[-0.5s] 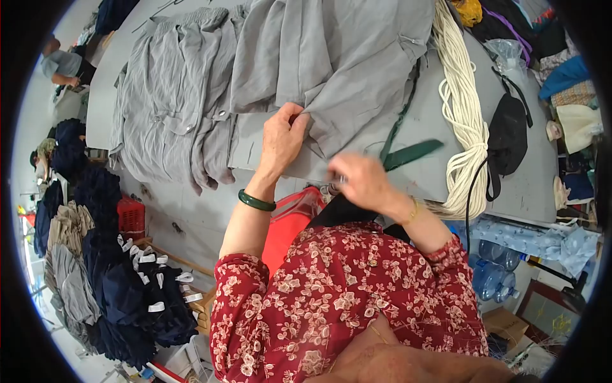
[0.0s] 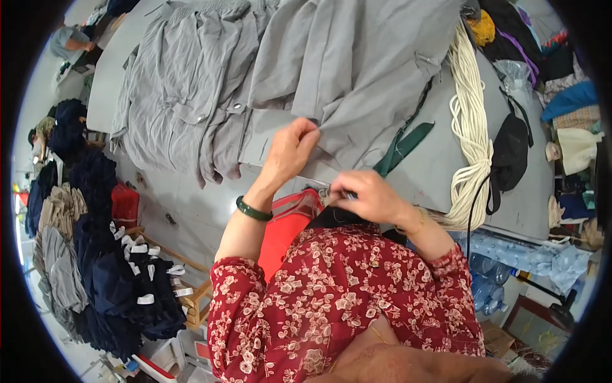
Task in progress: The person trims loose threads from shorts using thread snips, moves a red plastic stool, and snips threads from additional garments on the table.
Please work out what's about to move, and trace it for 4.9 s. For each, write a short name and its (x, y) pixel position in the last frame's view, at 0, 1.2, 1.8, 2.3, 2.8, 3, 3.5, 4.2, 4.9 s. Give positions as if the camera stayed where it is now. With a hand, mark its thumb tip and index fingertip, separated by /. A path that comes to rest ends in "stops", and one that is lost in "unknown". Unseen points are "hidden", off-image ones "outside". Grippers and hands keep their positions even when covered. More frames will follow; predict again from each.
gray shorts: (378, 72) (377, 58) (377, 58) (444, 47) (376, 55) (385, 41) (375, 60) (359, 74) (374, 82)
black thread snips: (344, 195) hidden hidden (476, 111) (422, 74) (392, 58) (388, 90) (389, 197) (364, 145)
left hand: (316, 132)/(311, 133) (302, 156)/(300, 141) (383, 85)/(394, 73) (470, 7)/(464, 12) (333, 74)/(325, 74) (384, 60)/(371, 45) (345, 69)/(345, 71) (324, 83)/(322, 86) (338, 177)/(329, 178)
right hand: (333, 205)/(338, 194) (501, 381)/(491, 377) (560, 300)/(552, 296) (474, 96)/(464, 96) (402, 74)/(401, 81) (380, 62)/(380, 65) (377, 90)/(382, 83) (389, 201)/(385, 193) (364, 153)/(366, 143)

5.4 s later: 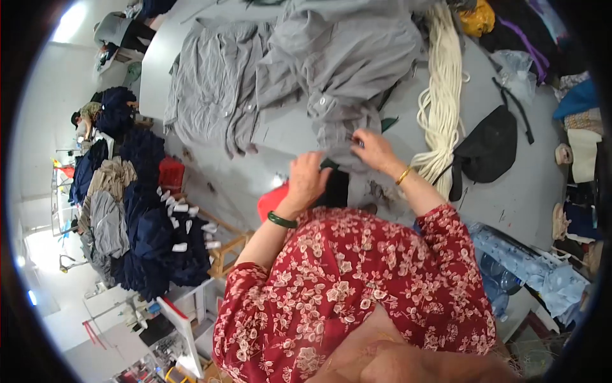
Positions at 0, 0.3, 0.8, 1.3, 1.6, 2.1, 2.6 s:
gray shorts: (349, 75) (352, 61) (352, 61) (352, 61) (365, 59) (391, 49) (392, 72)
black thread snips: (358, 142) (323, 167) (322, 181) (387, 104) hidden hidden hidden
left hand: (326, 171)/(322, 157) (426, 256)/(441, 242) (427, 261)/(428, 253) (405, 221)/(407, 214) (335, 92)/(338, 87) (356, 86)/(368, 87) outside
right hand: (354, 148)/(355, 138) (315, 170)/(309, 181) (312, 191)/(308, 204) (374, 119)/(368, 127) (414, 30)/(420, 31) (429, 150)/(429, 135) (504, 82)/(511, 75)

